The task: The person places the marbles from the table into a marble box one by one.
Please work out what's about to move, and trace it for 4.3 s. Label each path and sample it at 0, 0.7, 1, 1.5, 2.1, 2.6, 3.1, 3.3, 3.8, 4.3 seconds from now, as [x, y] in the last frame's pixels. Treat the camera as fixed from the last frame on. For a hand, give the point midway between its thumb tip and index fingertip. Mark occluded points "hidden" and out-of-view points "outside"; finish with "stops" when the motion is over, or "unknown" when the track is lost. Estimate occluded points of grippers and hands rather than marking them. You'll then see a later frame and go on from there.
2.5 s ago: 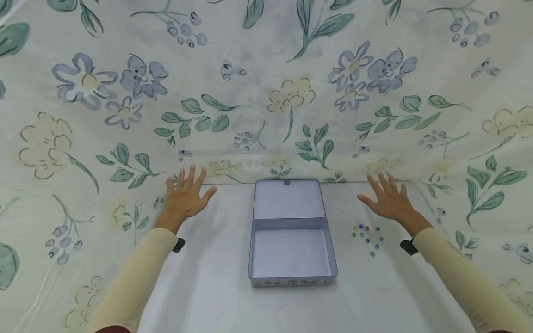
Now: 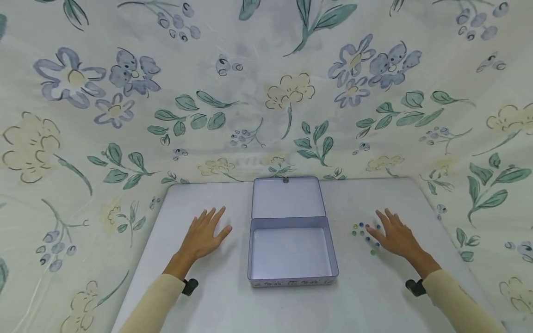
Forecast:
left hand: [215, 218] [231, 230] [235, 234] [237, 236] stops
right hand: [357, 221] [366, 229] [368, 233] [366, 235] [366, 238] [367, 240] [367, 239] stops

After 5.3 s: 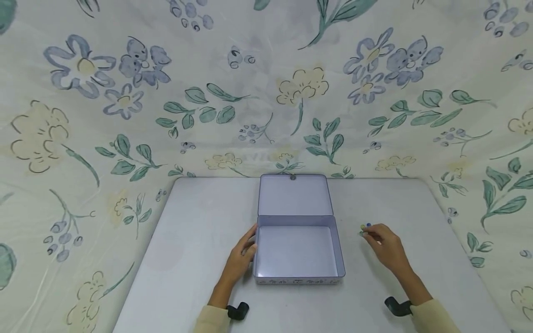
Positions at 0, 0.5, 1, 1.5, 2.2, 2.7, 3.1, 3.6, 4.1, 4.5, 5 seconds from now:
blue-green glass marble: [364, 231] [341, 228] [331, 226] [321, 224] [305, 218] [296, 217] [290, 219] [278, 226] [278, 226] [281, 230] [280, 236]
right hand: [349, 232] [327, 228] [315, 227] [305, 225] [290, 220] [282, 219] [276, 220] [264, 227] [263, 228] [266, 231] [266, 236]

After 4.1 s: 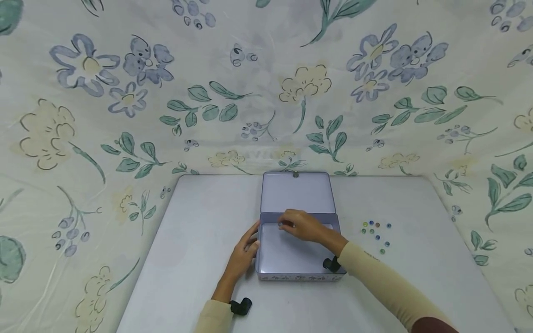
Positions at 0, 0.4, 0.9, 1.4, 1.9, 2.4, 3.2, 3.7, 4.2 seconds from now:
blue-green glass marble: [281, 224] [283, 227] [282, 233] [284, 235] stops
right hand: [265, 225] [268, 229] [269, 233] [269, 236] [269, 238] [269, 237] [272, 228] [277, 224] [300, 219]

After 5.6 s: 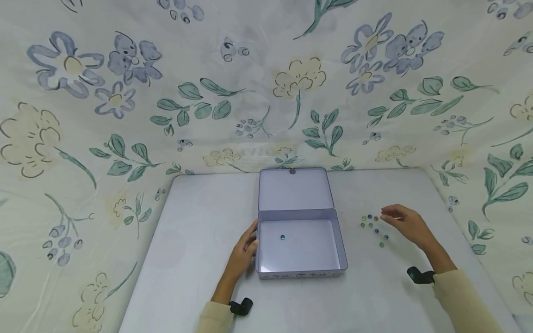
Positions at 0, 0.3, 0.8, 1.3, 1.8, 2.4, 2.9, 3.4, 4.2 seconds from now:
right hand: [367, 212] [373, 212] [377, 214] [377, 214] stops

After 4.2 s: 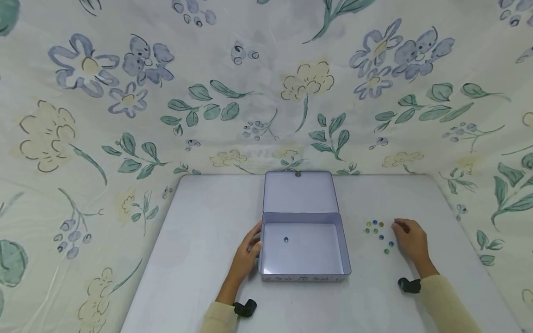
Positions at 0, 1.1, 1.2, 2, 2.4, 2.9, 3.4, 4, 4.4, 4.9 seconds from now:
blue glass marble: [395, 223] [391, 224] [390, 223] [381, 217] [374, 215] [361, 208] [346, 207] [331, 208] [316, 213] [305, 214]
right hand: [379, 222] [376, 223] [375, 223] [365, 217] [358, 215] [345, 209] [331, 209] [316, 210] [301, 214] [290, 216]

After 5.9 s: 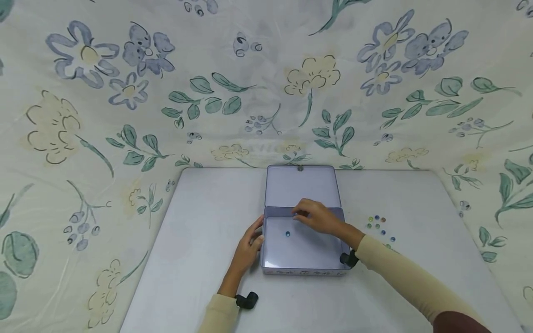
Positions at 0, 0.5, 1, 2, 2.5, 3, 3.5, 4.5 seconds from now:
blue glass marble: [295, 214] [293, 215] [290, 220] [291, 227] stops
right hand: [280, 216] [277, 217] [276, 222] [278, 228] [278, 230] [277, 230] [277, 231] [276, 226]

